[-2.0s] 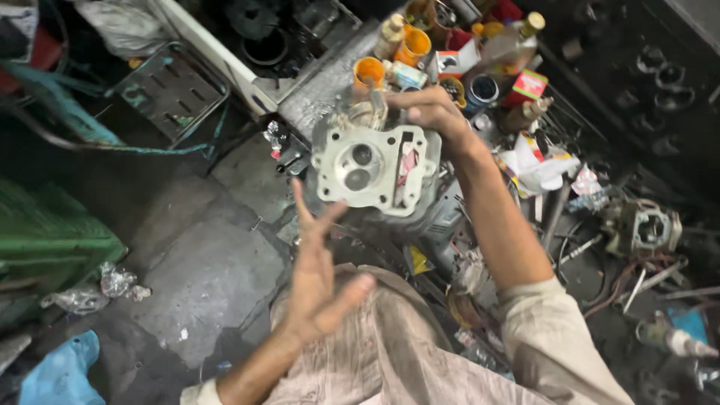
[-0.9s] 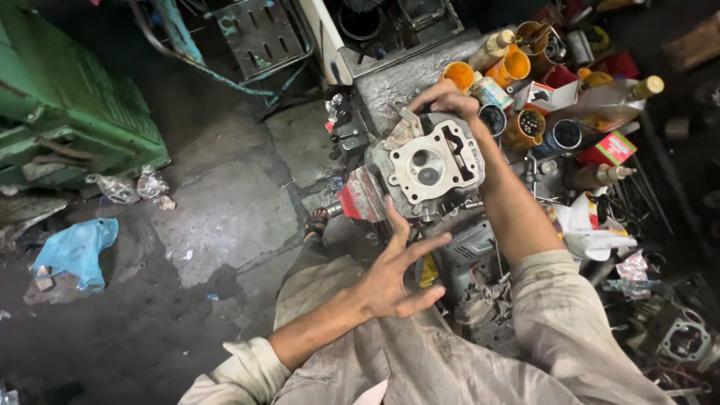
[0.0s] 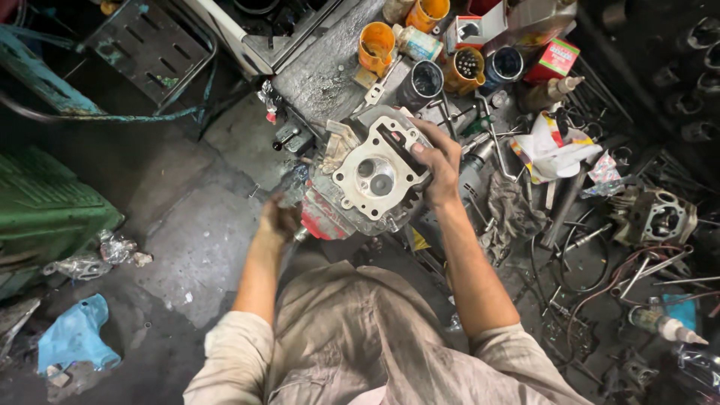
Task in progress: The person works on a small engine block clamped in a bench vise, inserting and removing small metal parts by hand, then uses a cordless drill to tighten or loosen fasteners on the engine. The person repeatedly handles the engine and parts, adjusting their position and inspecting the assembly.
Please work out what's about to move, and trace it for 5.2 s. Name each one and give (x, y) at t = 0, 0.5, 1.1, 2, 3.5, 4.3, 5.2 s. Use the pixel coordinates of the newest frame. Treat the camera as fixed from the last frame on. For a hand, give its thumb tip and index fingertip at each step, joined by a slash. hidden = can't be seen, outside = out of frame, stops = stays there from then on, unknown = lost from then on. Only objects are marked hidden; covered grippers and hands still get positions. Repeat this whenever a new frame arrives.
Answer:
silver engine cylinder head: (378, 172) (372, 168) (366, 167) (367, 168) (363, 170) (301, 184) (243, 164)
thin dark tube: (447, 116) (447, 116) (448, 126) (370, 206) (388, 200) hidden hidden
left hand: (283, 185)/(309, 189) (336, 283)/(326, 281) (286, 225)/(279, 215) (380, 245)/(391, 178) (379, 245)/(394, 178) (304, 157)/(332, 148) (234, 140)/(241, 139)
right hand: (421, 153)/(409, 123) (419, 138)/(400, 124) (459, 151)/(466, 145) (372, 217)/(368, 209) (393, 211)/(357, 175) (347, 205)/(335, 176) (298, 209)/(294, 206)

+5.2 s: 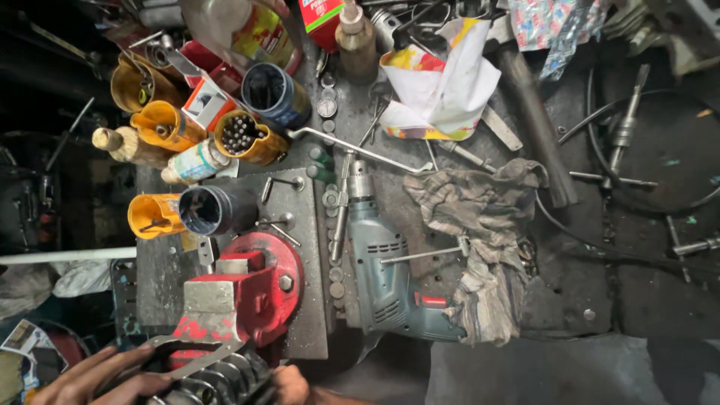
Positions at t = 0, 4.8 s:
left hand: (152, 397)/(164, 381) (168, 389)/(191, 340)
right hand: (259, 401)/(256, 398) outside

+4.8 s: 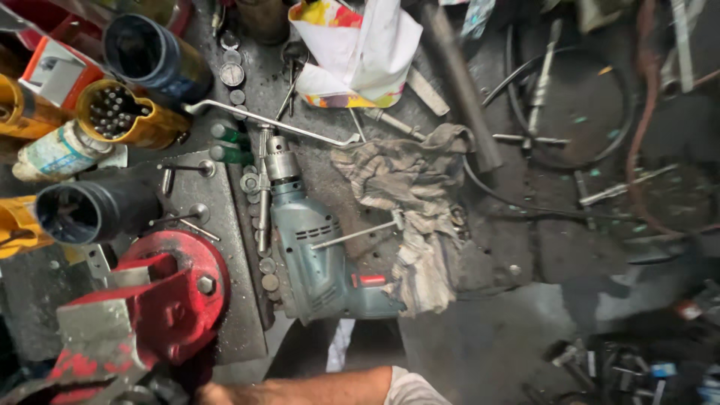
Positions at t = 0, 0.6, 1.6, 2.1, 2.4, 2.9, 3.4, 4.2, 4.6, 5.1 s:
silver engine cylinder head: (124, 394) outside outside stops
gray-green electric drill: (312, 250) (312, 250) (312, 250) (312, 250) (312, 250) (316, 241) outside (397, 297) (373, 306) (365, 326)
dirty gray rag: (414, 208) (414, 208) (414, 208) (415, 174) (420, 181) stops
thin metal T-handle wrench: (358, 234) (358, 234) (358, 234) (440, 124) (483, 118) (475, 145) stops
thin dark tube: hidden (236, 367) outside outside outside outside outside outside (243, 387) outside
left hand: outside/(99, 364) outside outside outside outside outside outside/(343, 394) (267, 363)/(245, 359) (301, 325)/(292, 310) (281, 344)/(275, 327)
right hand: outside (260, 361)/(254, 349) (335, 297)/(311, 285) (432, 166)/(431, 135) (464, 147)/(514, 112) (351, 289)/(363, 193) outside (428, 327)/(412, 299) (409, 331)/(397, 296) (400, 344)/(377, 298)

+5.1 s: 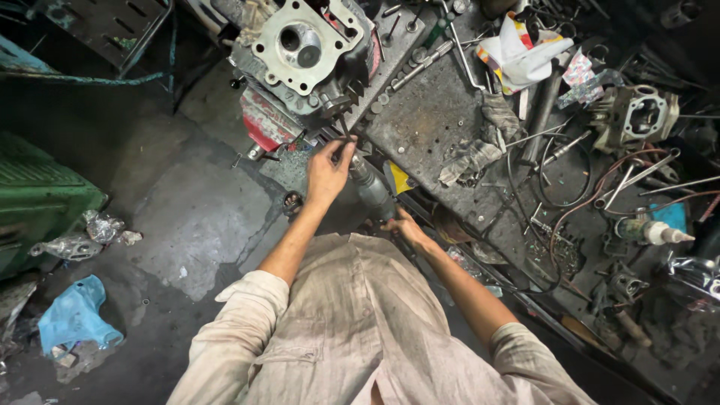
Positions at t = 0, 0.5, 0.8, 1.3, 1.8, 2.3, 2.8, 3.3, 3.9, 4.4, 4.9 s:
gray-green electric drill: (375, 194) (375, 189) (376, 190) (369, 186) stops
left hand: (353, 144)/(352, 136) (356, 147)/(355, 137) (385, 160)/(380, 160) (374, 149)/(369, 153) (373, 147)/(367, 151) (373, 135)/(371, 142) (339, 105)/(357, 104) (339, 105)/(351, 107) stops
right hand: (376, 223)/(379, 196) (373, 220)/(375, 205) (365, 218)/(376, 194) (373, 214)/(373, 189) (374, 211)/(376, 184) (378, 211)/(376, 185) (378, 212)/(376, 186) (377, 214)/(374, 191) (376, 208)/(376, 187) (378, 213)/(380, 183) (380, 213)/(376, 194)

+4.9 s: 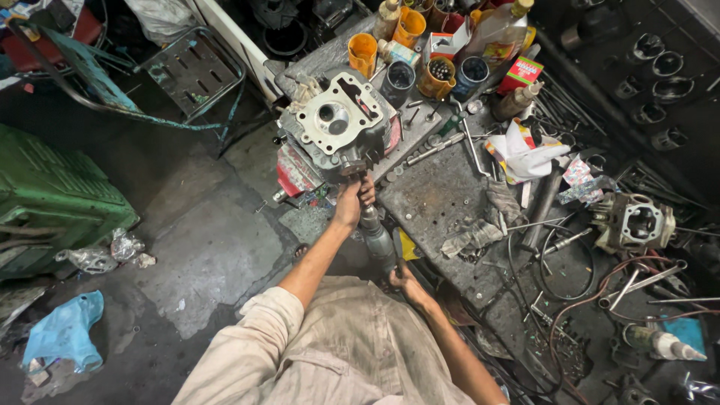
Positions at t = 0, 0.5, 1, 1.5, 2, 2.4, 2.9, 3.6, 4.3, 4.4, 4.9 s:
gray-green electric drill: (380, 244) (380, 243) (379, 243) (378, 243) (379, 237) (377, 236) (386, 245) (385, 266) (390, 277) (392, 276) (383, 247)
left hand: (362, 173)/(369, 174) (362, 175)/(369, 173) (360, 170)/(370, 175) (359, 171)/(367, 173) (357, 169)/(363, 163) (354, 173)/(359, 170) (383, 248)/(382, 219) (391, 252)/(389, 244) (396, 256)/(394, 244) (396, 255)/(394, 243) (388, 237)/(384, 229)
right hand: (384, 275)/(383, 256) (385, 273)/(388, 249) (385, 274)/(386, 251) (381, 277)/(387, 256) (386, 277)/(387, 252) (389, 274)/(387, 249) (389, 277)/(388, 254) (430, 133)/(426, 126) (399, 18)/outside (407, 13)/(398, 1) (400, 96)/(374, 68)

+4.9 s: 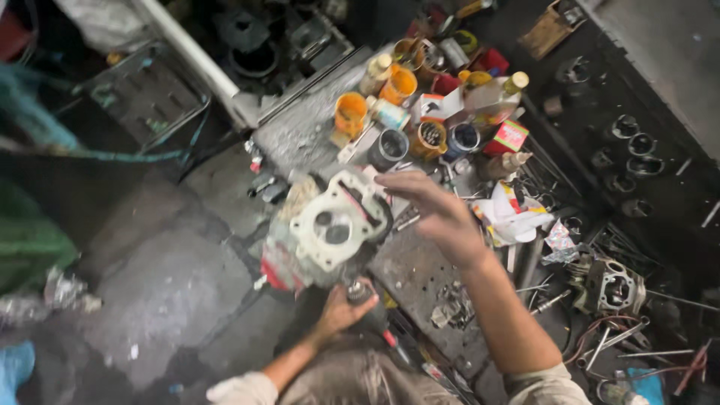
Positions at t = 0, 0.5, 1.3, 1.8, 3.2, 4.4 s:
left hand: (375, 300)/(369, 288) (380, 301)/(374, 291) (379, 300)/(373, 290) (377, 292)/(371, 284) (345, 243)/(354, 247) (345, 243)/(357, 245)
right hand: (417, 229)/(382, 182) (352, 278)/(334, 239) (386, 322)/(386, 310) (376, 332)/(374, 335) (370, 332)/(369, 335) (374, 333)/(377, 332)

